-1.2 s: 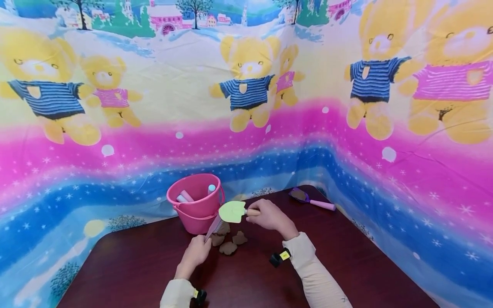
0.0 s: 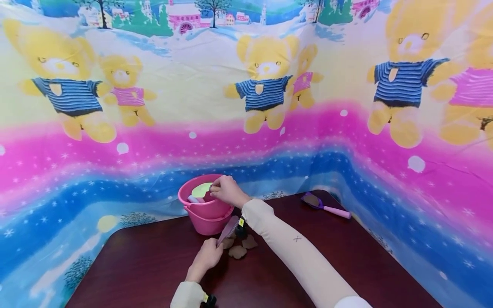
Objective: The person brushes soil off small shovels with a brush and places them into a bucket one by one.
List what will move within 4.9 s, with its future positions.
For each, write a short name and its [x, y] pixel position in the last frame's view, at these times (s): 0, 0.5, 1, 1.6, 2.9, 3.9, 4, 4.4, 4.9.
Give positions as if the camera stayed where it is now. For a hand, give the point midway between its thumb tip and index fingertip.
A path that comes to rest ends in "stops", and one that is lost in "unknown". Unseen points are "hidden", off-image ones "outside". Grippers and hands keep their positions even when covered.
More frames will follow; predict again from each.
green shovel with wooden handle: [206, 189] [211, 197] [212, 196] [217, 193] stops
right hand: [211, 193] [215, 196] [214, 196] [217, 185] [324, 212] [337, 206] [336, 208] [332, 215] [324, 215]

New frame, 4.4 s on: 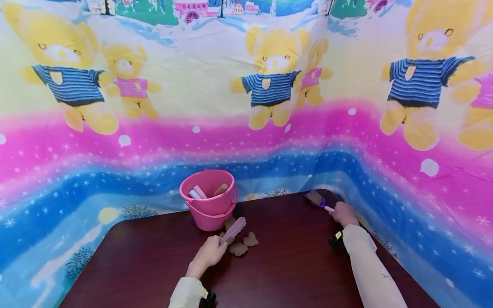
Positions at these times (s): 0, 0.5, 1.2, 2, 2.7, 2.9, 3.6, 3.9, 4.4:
pink brush: [233, 229] [234, 230] [234, 231] [236, 226] [241, 223] [242, 223] [252, 226] [251, 227] [244, 226]
purple shovel with pink handle: [323, 204] [320, 207] [306, 204] [289, 209] [267, 224] [264, 227] [249, 227] [248, 229] [251, 232]
left hand: [227, 248] [227, 248] [227, 248] [231, 244] [235, 244] [236, 244] [244, 247] [243, 248] [235, 247]
right hand: [337, 216] [328, 216] [314, 213] [299, 217] [277, 232] [273, 234] [264, 236] stops

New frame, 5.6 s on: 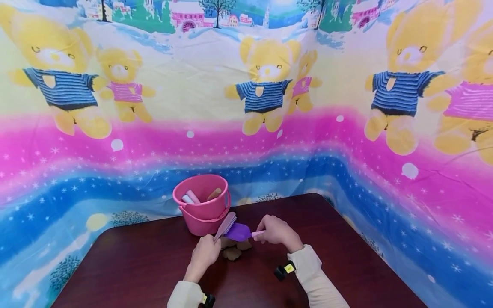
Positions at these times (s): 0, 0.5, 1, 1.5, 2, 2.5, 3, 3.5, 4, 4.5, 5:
pink brush: [225, 226] [235, 228] [243, 230] [239, 228] [230, 226] [222, 225] [227, 222] [241, 227] [233, 228] [223, 226] [218, 224]
purple shovel with pink handle: [245, 234] [246, 232] [240, 230] [243, 230] [246, 231] [245, 230] [246, 230] [242, 231] [246, 232] [247, 229] [249, 221]
left hand: [219, 246] [228, 248] [237, 249] [232, 248] [223, 247] [217, 245] [221, 244] [234, 248] [226, 248] [218, 247] [212, 245]
right hand: [258, 241] [258, 240] [259, 241] [259, 241] [260, 240] [260, 240] [260, 240] [258, 240] [260, 240] [262, 240] [266, 230]

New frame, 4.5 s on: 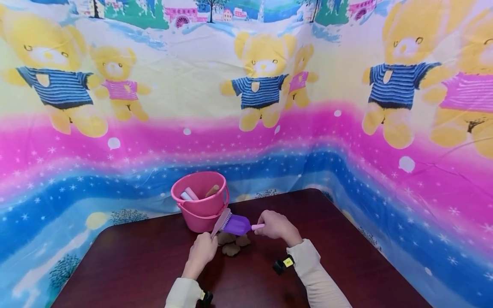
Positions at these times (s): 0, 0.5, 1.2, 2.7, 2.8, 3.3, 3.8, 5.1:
right hand: [260, 236] [263, 226] [259, 230] [256, 231] [256, 229] [258, 227] [258, 227] [254, 227]

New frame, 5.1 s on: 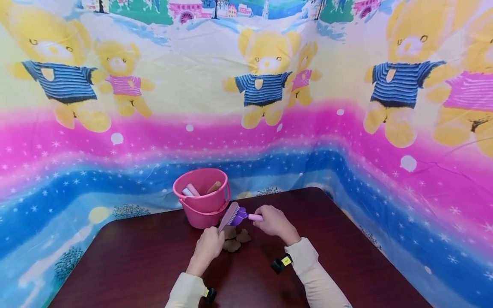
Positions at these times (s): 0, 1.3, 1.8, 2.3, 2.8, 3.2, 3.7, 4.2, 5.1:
pink brush: [229, 216] [219, 216] [229, 215] [236, 217] [228, 217] [223, 218] [221, 219] [218, 220] [212, 237]
purple shovel with pink handle: [245, 216] [246, 213] [246, 215] [246, 218] [247, 215] [248, 214] [254, 207] [253, 195] [223, 175]
left hand: [223, 238] [214, 237] [223, 237] [230, 238] [222, 239] [217, 239] [214, 239] [212, 240] [203, 256]
right hand: [256, 224] [260, 222] [258, 224] [257, 224] [259, 222] [262, 222] [268, 216] [263, 203] [231, 178]

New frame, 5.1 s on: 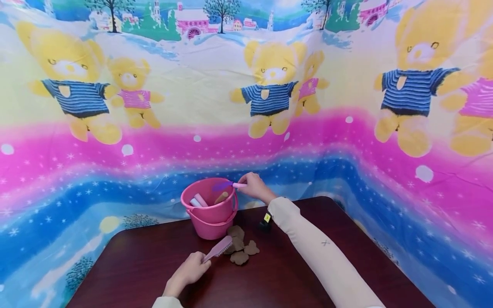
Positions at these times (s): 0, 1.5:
pink brush: [219, 248] [226, 256]
purple shovel with pink handle: [230, 185] [219, 201]
right hand: [237, 187] [227, 195]

